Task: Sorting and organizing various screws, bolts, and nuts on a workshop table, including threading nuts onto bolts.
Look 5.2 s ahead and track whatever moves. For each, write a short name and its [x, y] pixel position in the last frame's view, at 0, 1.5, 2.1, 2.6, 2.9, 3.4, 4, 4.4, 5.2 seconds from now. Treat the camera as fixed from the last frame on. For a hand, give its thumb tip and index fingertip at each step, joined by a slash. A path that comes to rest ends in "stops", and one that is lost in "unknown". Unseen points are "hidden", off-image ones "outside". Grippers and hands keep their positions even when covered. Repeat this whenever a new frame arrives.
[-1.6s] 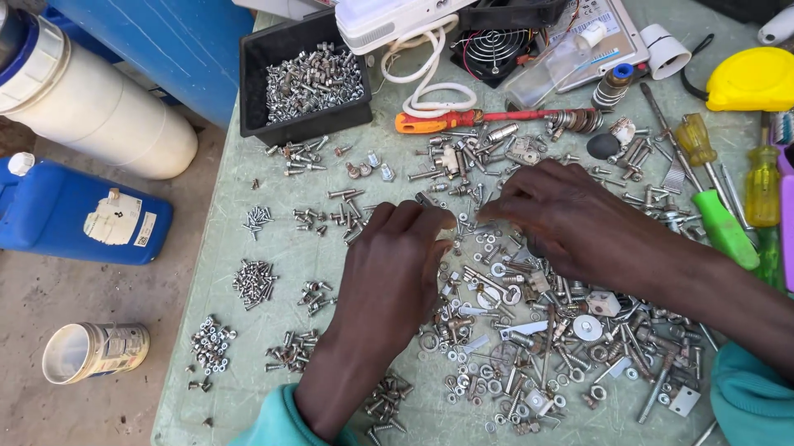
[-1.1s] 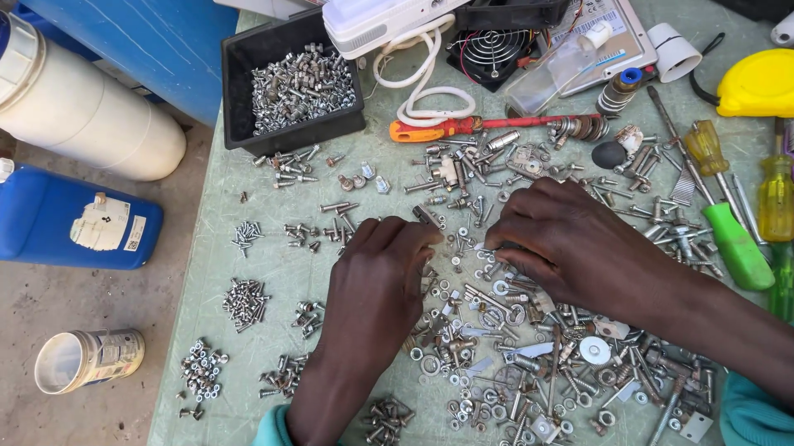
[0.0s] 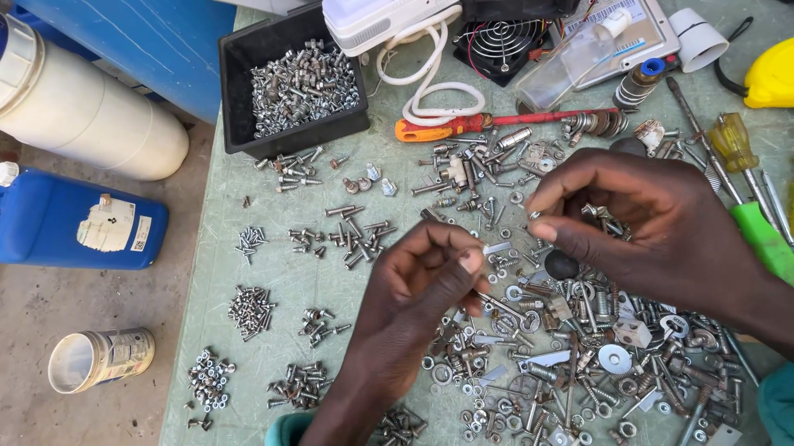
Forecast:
handful of small screws: hidden hidden hidden [400, 248] [398, 260] [414, 269] [454, 289] [310, 303] [404, 328]
left hand: [483, 263]/[480, 256] [433, 251]/[451, 257] [486, 264]/[475, 258] [392, 243]/[411, 247] [352, 220]/[389, 237] [362, 215]/[412, 229] [385, 231]/[467, 246] [201, 283]/[293, 271] [373, 369]/[395, 275]
right hand: [540, 237]/[531, 211] [500, 202]/[497, 199] [493, 194]/[493, 189] [492, 203]/[490, 199] [496, 210]/[495, 209] [487, 219]/[488, 220] [500, 236]/[424, 194] [500, 220]/[465, 197] [412, 369]/[381, 347]

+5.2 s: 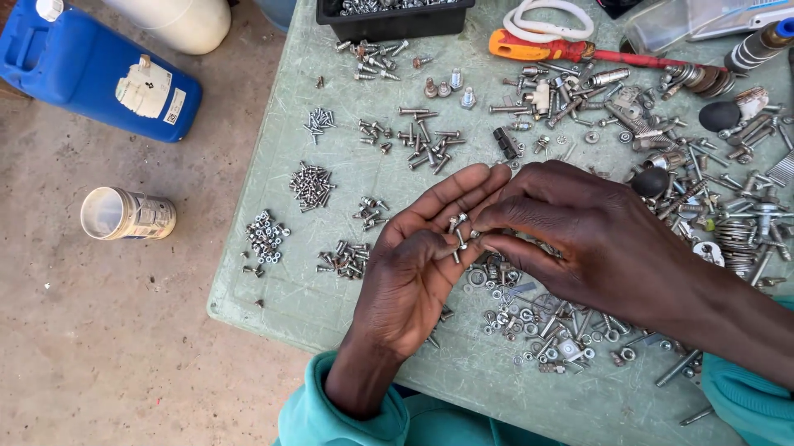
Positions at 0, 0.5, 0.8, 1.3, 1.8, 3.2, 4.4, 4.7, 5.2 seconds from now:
handful of small screws: [460, 232] [463, 237] [394, 247] [382, 238] [371, 230] [371, 230] [371, 230] [371, 230] [382, 243]
left hand: [457, 243]/[485, 172] [430, 202]/[486, 177] [371, 222]/[397, 201] [337, 191]/[339, 167] [332, 193]/[365, 176] [353, 283]/[353, 263] [353, 285]/[348, 270] [348, 283]/[347, 275] [345, 282]/[347, 277]
right hand: [487, 253]/[466, 227] [496, 234]/[492, 215] [512, 221]/[509, 209] [503, 240]/[494, 225] [501, 234]/[491, 221] [407, 195]/[358, 204] [363, 206]/[313, 222] [357, 225]/[323, 242] [362, 268]/[350, 258]

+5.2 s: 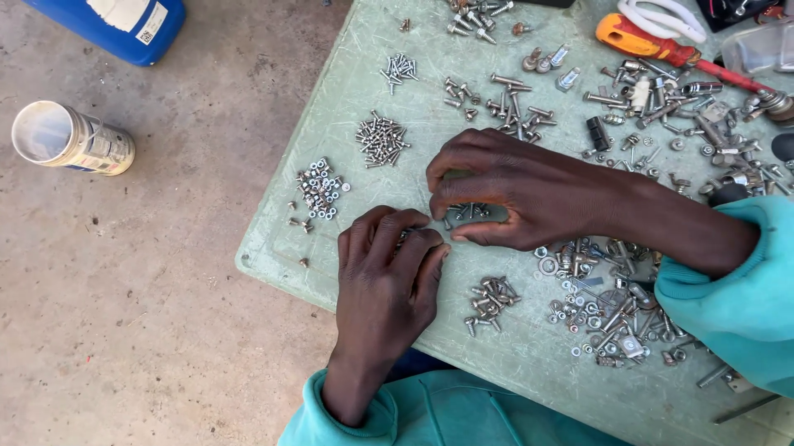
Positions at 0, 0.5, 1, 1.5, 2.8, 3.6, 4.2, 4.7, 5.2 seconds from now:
handful of small screws: [468, 211] [482, 186] stops
left hand: [443, 246]/[437, 242] [445, 244]/[441, 243] [453, 240]/[451, 238] [456, 244]/[452, 241] [599, 178]/[601, 147] [545, 200]/[589, 161] [492, 235]/[483, 233] [530, 332]/[522, 267] [536, 296]/[531, 283]
right hand: [453, 234]/[441, 221] [527, 210]/[504, 222] [556, 228]/[527, 230] [636, 271]/[592, 239] [710, 252]/[685, 256] [699, 258]/[667, 259] [707, 256]/[666, 256] [710, 248]/[666, 251] [704, 258]/[677, 261]

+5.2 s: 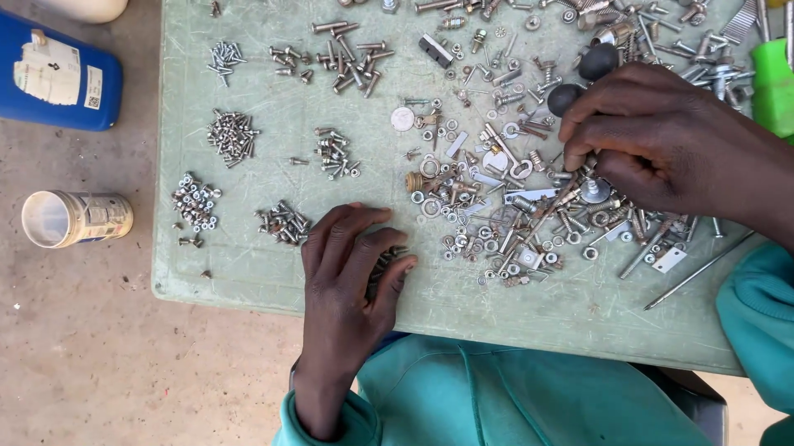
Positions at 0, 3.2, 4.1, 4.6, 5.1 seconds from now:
left hand: [408, 252]/[402, 241] [30, 217]/[86, 163] [289, 225]/[302, 211] [424, 221]/[408, 169] [422, 194]/[424, 182]
right hand: [595, 150]/[570, 164] [703, 246]/[669, 217] [570, 191]/[561, 193] [578, 179]/[565, 178] [580, 183]/[565, 179]

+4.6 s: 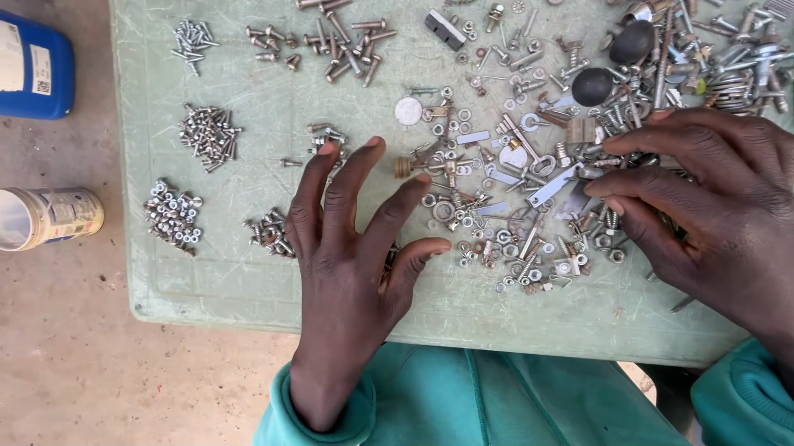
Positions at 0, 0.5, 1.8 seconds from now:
left hand: [444, 240]/[424, 182] [438, 207]/[441, 195] [201, 239]/[192, 249]
right hand: [605, 185]/[591, 184] [608, 190]/[591, 184] [646, 204]/[638, 198]

